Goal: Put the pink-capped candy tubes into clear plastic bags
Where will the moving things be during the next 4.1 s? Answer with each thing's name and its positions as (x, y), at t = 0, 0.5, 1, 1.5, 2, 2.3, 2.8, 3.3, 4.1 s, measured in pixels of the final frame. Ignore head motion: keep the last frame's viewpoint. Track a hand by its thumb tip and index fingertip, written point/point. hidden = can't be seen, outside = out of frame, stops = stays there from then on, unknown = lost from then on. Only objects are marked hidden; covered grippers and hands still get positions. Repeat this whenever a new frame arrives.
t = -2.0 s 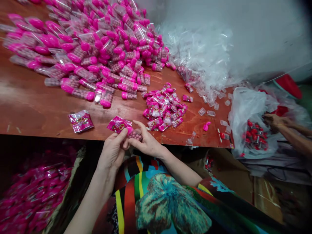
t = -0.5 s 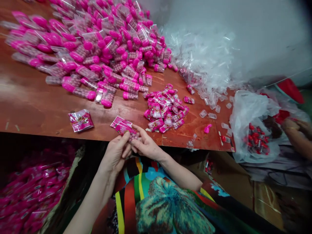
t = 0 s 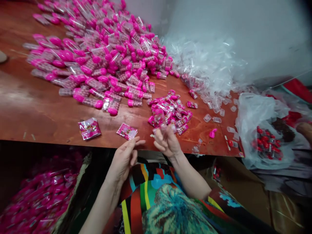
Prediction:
pink-capped candy tube: (115, 105) (112, 107) (131, 114) (142, 127) (143, 130) (142, 132) (141, 139) (137, 144) (136, 145)
left hand: (137, 139)/(140, 141) (131, 138)/(128, 133) (130, 141)/(131, 137) (132, 140)/(125, 134) (134, 139)/(133, 146) (133, 138)/(133, 144) (127, 137)/(123, 146) (134, 139)/(132, 153) (137, 140)/(136, 147)
right hand: (164, 125)/(150, 123) (114, 110)/(107, 106) (129, 117)/(129, 112) (134, 133)/(136, 122) (134, 136)/(136, 128) (132, 138)/(135, 130) (139, 141)/(140, 138) (134, 146)/(132, 135) (138, 145)/(138, 134)

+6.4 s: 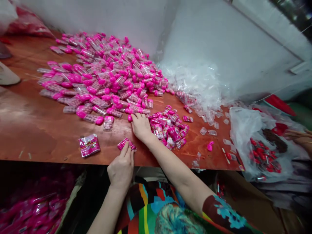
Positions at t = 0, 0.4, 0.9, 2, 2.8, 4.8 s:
pink-capped candy tube: (134, 118) (132, 128) (145, 142) (147, 148) (151, 146) hidden
pink printed plastic sleeve: hidden (129, 149) (135, 147) (134, 151) (137, 153) (132, 146)
right hand: (134, 121)/(131, 116) (131, 130)/(132, 129) (137, 146)/(139, 139) (135, 157)/(140, 145) (139, 152)/(144, 142) unknown

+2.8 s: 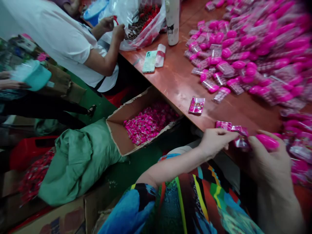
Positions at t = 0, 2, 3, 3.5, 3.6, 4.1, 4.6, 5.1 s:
pink-capped candy tube: (265, 143) hidden (251, 143) (249, 139) (249, 137) (250, 135) hidden hidden
pink printed plastic sleeve: (240, 135) (247, 124) (246, 128) (241, 128) (243, 128) (242, 128) hidden hidden
small stack of pink sleeves: (223, 127) (223, 127) (223, 127) (223, 127) (223, 127) (223, 127) (223, 127) (227, 121)
left hand: (241, 133)/(235, 141) (249, 128)/(239, 136) (255, 135)/(246, 142) (255, 136)/(246, 141) (255, 138)/(244, 143) (254, 139)/(242, 150) (228, 125)/(225, 132) (239, 130)/(230, 130)

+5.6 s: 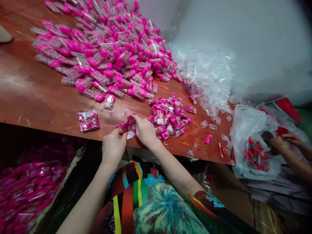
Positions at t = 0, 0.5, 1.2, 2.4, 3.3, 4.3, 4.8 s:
pink-capped candy tube: hidden hidden (148, 94) (153, 125) (141, 135) stops
pink printed plastic sleeve: (131, 122) (134, 121) (138, 120) stops
pink printed plastic sleeve: hidden (130, 121) (125, 128) (132, 128) (131, 129) (130, 130) (132, 128)
small stack of pink sleeves: (124, 128) (126, 120) (123, 124) stops
left hand: (126, 133)/(125, 135) (133, 124)/(130, 132) (124, 122)/(120, 133) (134, 130)/(130, 135) (130, 128)/(128, 135) (128, 127)/(127, 136) (133, 130)/(132, 137)
right hand: (137, 124)/(132, 116) (133, 123)/(130, 114) (145, 98)/(140, 97) (153, 121)/(147, 117) (140, 136)/(142, 128) (138, 140)/(141, 131) (139, 140)/(142, 131)

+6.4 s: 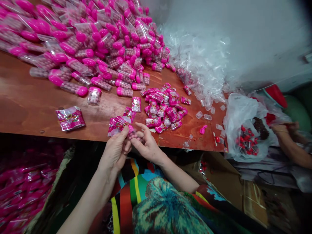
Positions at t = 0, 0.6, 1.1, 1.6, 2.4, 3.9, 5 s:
pink-capped candy tube: (125, 92) (125, 92) (125, 92) (125, 92) (125, 92) (125, 92) (123, 130)
pink printed plastic sleeve: (129, 115) (129, 115) (129, 115) (129, 116) (129, 125) (113, 125) (112, 126)
small stack of pink sleeves: (115, 126) (115, 126) (115, 121) (115, 121) (104, 121) stops
left hand: (131, 126)/(132, 137) (135, 131)/(132, 140) (123, 129)/(125, 126) (125, 128)/(124, 123) (126, 127)/(126, 127) (108, 121)/(105, 133) (108, 121)/(105, 129)
right hand: (132, 142)/(134, 126) (136, 137)/(134, 128) (151, 111)/(139, 111) (133, 119)/(130, 115) (133, 124)/(133, 118) (124, 109)/(128, 107) (128, 129)/(124, 127)

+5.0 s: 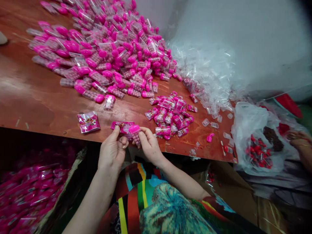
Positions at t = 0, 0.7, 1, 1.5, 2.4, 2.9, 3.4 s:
pink-capped candy tube: (135, 134) (138, 139) (137, 132) (138, 136) (138, 132) hidden hidden
pink printed plastic sleeve: (126, 129) (132, 128) (130, 127) (131, 128) (136, 131) hidden hidden
small stack of pink sleeves: (117, 125) (117, 125) (117, 125) (117, 125) (117, 125) (128, 129) (129, 128)
left hand: (123, 125)/(119, 132) (137, 130)/(134, 141) (138, 131)/(136, 138) (139, 132)/(139, 142) (145, 133)/(137, 125) (130, 133)/(129, 134) (132, 133)/(131, 132)
right hand: (140, 133)/(136, 131) (139, 137)/(139, 129) (136, 141)/(137, 128) (142, 136)/(140, 128) (143, 138)/(142, 132) (135, 130)/(134, 122) (134, 131)/(130, 126)

